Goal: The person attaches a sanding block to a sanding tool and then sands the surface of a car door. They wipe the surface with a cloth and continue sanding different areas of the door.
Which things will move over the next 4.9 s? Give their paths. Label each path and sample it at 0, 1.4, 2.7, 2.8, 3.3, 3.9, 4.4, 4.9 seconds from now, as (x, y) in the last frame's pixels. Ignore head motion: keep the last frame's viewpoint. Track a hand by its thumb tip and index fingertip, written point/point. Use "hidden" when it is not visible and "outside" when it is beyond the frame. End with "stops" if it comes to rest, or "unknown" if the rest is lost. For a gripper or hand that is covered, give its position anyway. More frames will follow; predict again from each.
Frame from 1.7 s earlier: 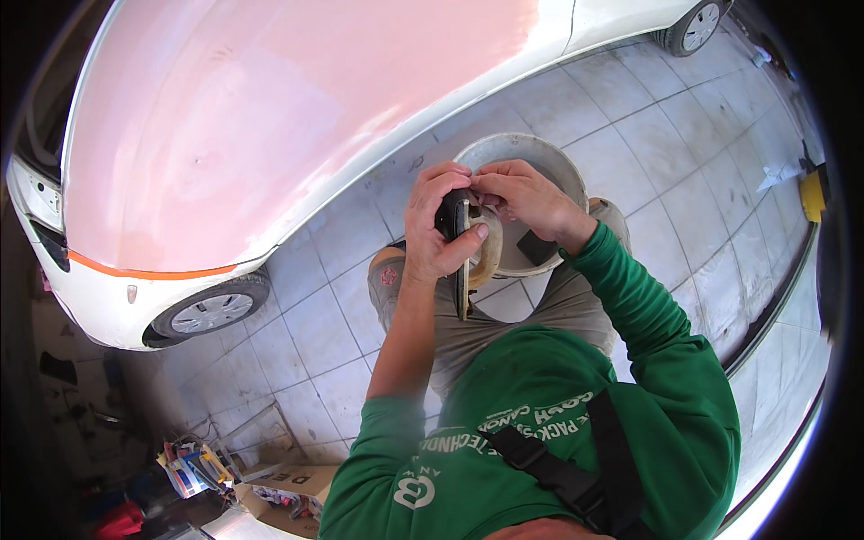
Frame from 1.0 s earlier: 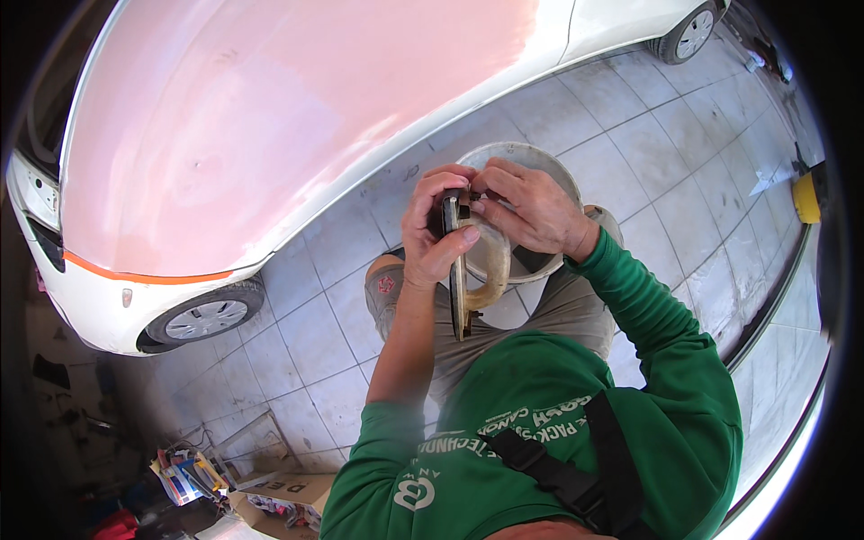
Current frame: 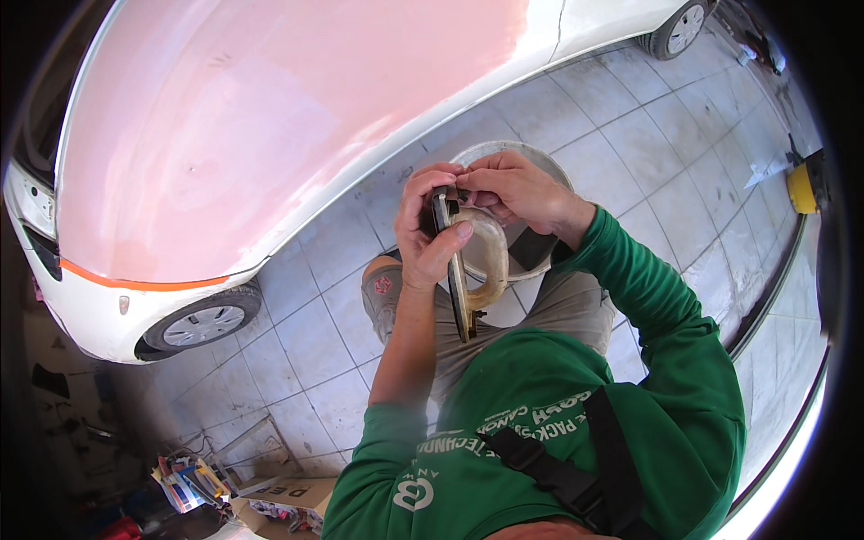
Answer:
hand sanding block with cream handle: (467, 262) (472, 264) (489, 238) (486, 232) outside hidden outside outside
left hand: (462, 224)/(448, 175) (451, 196)/(461, 161) (501, 208)/(488, 210) (498, 213)/(486, 211) outside unknown
right hand: (462, 181)/(465, 196) (473, 187)/(478, 177) (538, 177)/(543, 156) (541, 185)/(545, 161) (538, 168)/(543, 165) (532, 159)/(539, 162) (527, 153)/(532, 155) (529, 152)/(534, 153)

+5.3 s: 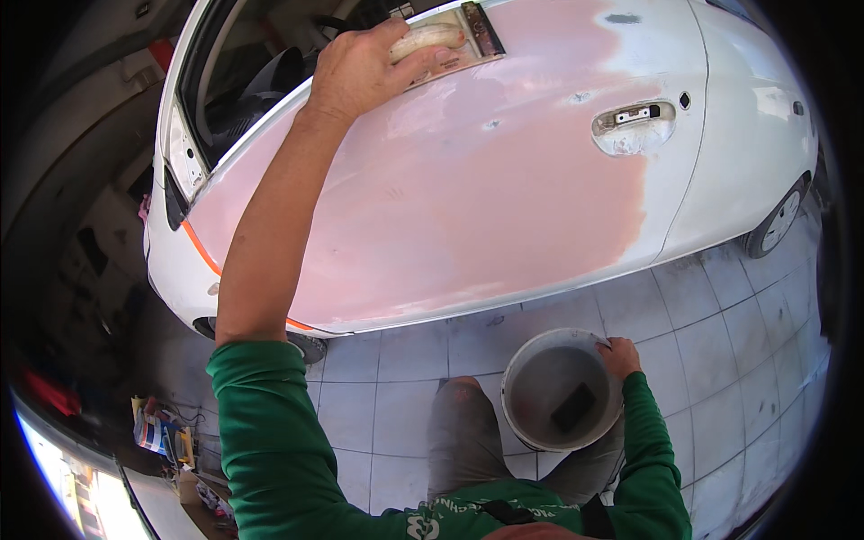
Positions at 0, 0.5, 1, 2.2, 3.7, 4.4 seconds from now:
hand sanding block with cream handle: (427, 46) (433, 51) (429, 88) (410, 25) (421, 36) (367, 127)
left hand: (431, 69)/(393, 56) (439, 74)/(401, 62) (433, 104)/(398, 85) (420, 43)/(375, 42) (425, 49)/(389, 41) (379, 132)/(346, 121)

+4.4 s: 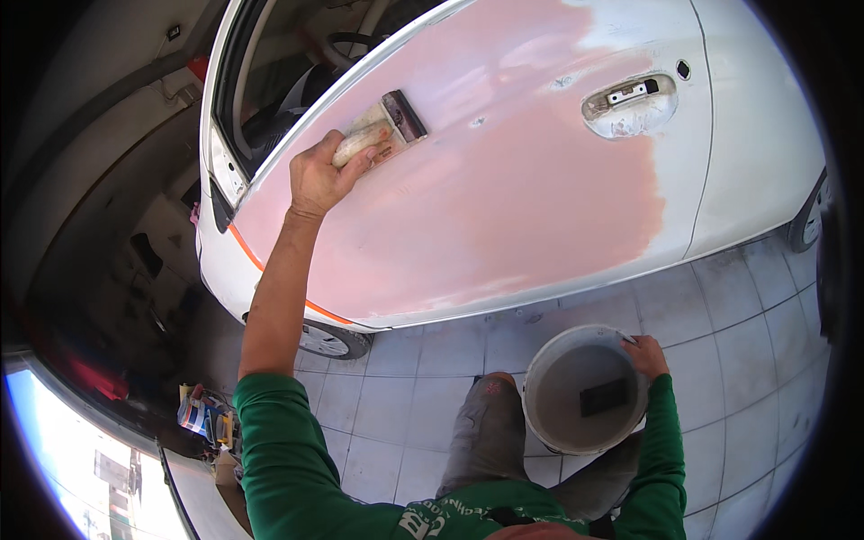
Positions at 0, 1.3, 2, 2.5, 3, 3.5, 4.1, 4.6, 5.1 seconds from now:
hand sanding block with cream handle: (370, 139) (455, 92) (587, 3) (610, 15) (502, 19) (419, 54) (416, 52) (408, 79) (393, 109)
left hand: (379, 142)/(352, 135) (469, 105)/(432, 92) (602, 18)/outside (623, 38)/(575, 13) (516, 31)/(468, 22) (427, 68)/(390, 62) (419, 74)/(384, 62) (415, 95)/(380, 77) (406, 108)/(371, 96)

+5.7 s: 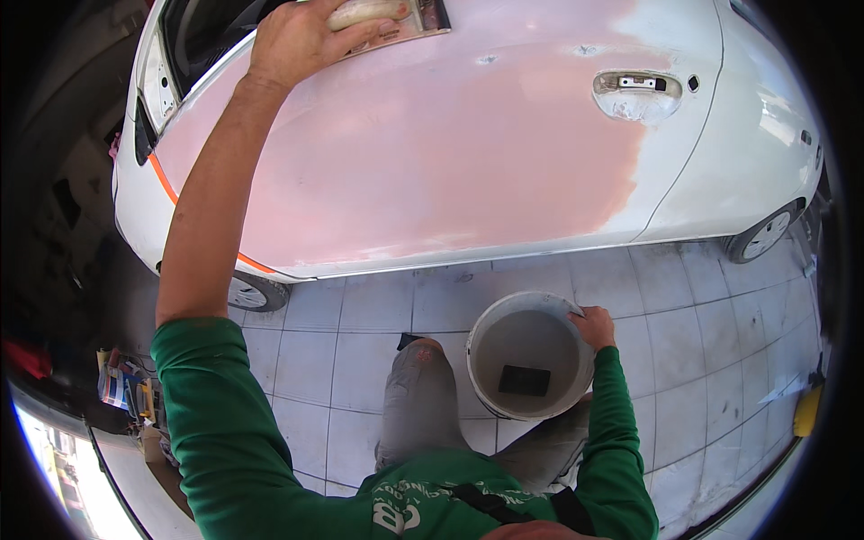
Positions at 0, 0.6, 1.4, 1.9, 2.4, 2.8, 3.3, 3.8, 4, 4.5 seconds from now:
hand sanding block with cream handle: (374, 18) (353, 26) (329, 38) (397, 31) (410, 21) (333, 62) (367, 42) (371, 36) outside outside
left hand: (380, 26)/outside outside (345, 42)/(313, 21) (414, 41)/(374, 17) (424, 33)/(380, 15) (356, 67)/(317, 50) (387, 47)/(346, 29) (381, 34)/(350, 24) outside outside

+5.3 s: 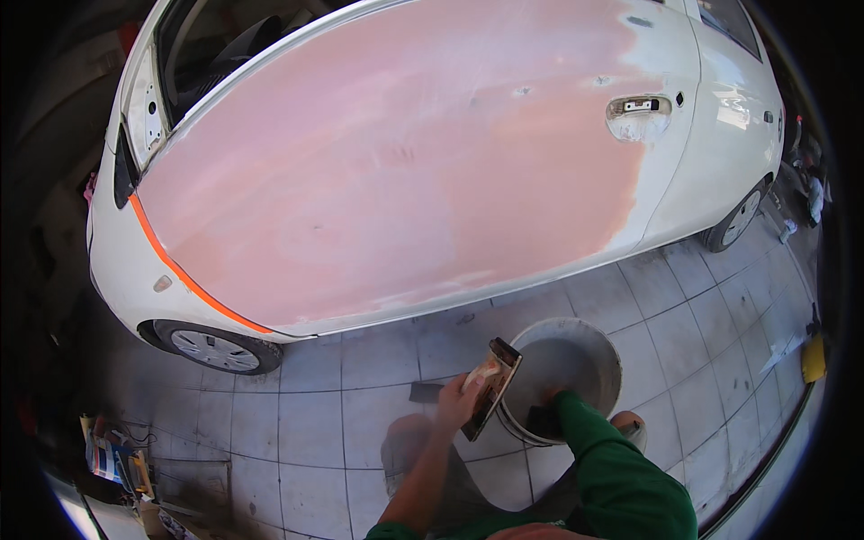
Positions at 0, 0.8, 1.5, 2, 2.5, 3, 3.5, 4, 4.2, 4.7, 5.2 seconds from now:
hand sanding block with cream handle: (489, 386) (489, 384) (488, 386) (495, 383) (486, 381) (493, 387) (481, 406) (416, 422) (353, 426) (264, 398) (212, 419)
pink cloth: hidden hidden hidden hidden (601, 58) (286, 91) (474, 86) (651, 298) (688, 349) (600, 431) (406, 362)
left hand: (479, 376)/(480, 380) (478, 373)/(482, 379) (478, 373)/(479, 379) (485, 370)/(484, 378) (481, 365)/(482, 377) (485, 371)/(487, 386) (477, 398)/(476, 410) (425, 424)/(426, 429) (366, 428)/(372, 429) (265, 398)/(277, 398) (216, 412)/(219, 406)
right hand: (535, 406)/(541, 395) (547, 387)/(548, 384) (510, 398)/(521, 388) (521, 399)/(523, 397) (595, 6)/outside (290, 137)/(273, 102) (476, 68)/(450, 33) (657, 289)/(648, 264) (696, 339)/(689, 307) (610, 420)/(625, 378) (409, 360)/(459, 296)

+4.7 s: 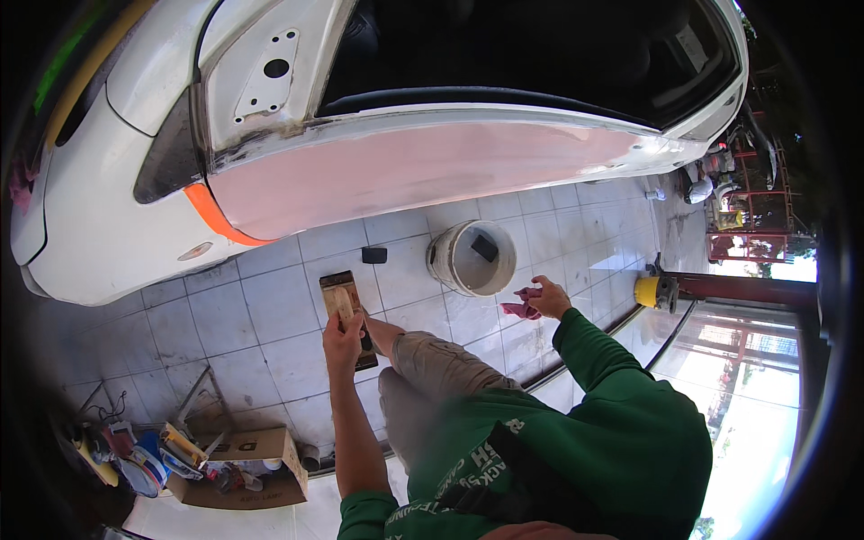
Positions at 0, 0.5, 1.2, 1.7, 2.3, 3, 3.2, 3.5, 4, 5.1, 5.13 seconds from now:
hand sanding block with cream handle: (347, 313) (240, 344) (237, 406) (242, 392) (223, 394) (239, 382) (233, 390) (232, 391) (221, 373) (452, 284) (455, 277)
pink cloth: (524, 304) (459, 278) (473, 279) (476, 278) (541, 221) (560, 201) (568, 202) (564, 200) (549, 189) (503, 296) (505, 297)
left hand: (357, 314)/(353, 308) (246, 337)/(233, 328) (243, 395)/(237, 389) (246, 390)/(240, 383) (229, 384)/(223, 375) (243, 375)/(236, 364) (238, 382)/(232, 372) (238, 381)/(231, 372) (230, 367)/(225, 355) (459, 288)/(446, 289) (461, 280)/(450, 283)
right hand: (530, 301)/(535, 281) (474, 283)/(488, 247) (486, 268)/(529, 245) (484, 267)/(526, 240) (557, 211)/(599, 187) (579, 186)/(610, 163) (583, 184)/(612, 160) (583, 180)/(611, 158) (570, 180)/(604, 155) (513, 294)/(506, 281) (514, 294)/(506, 281)

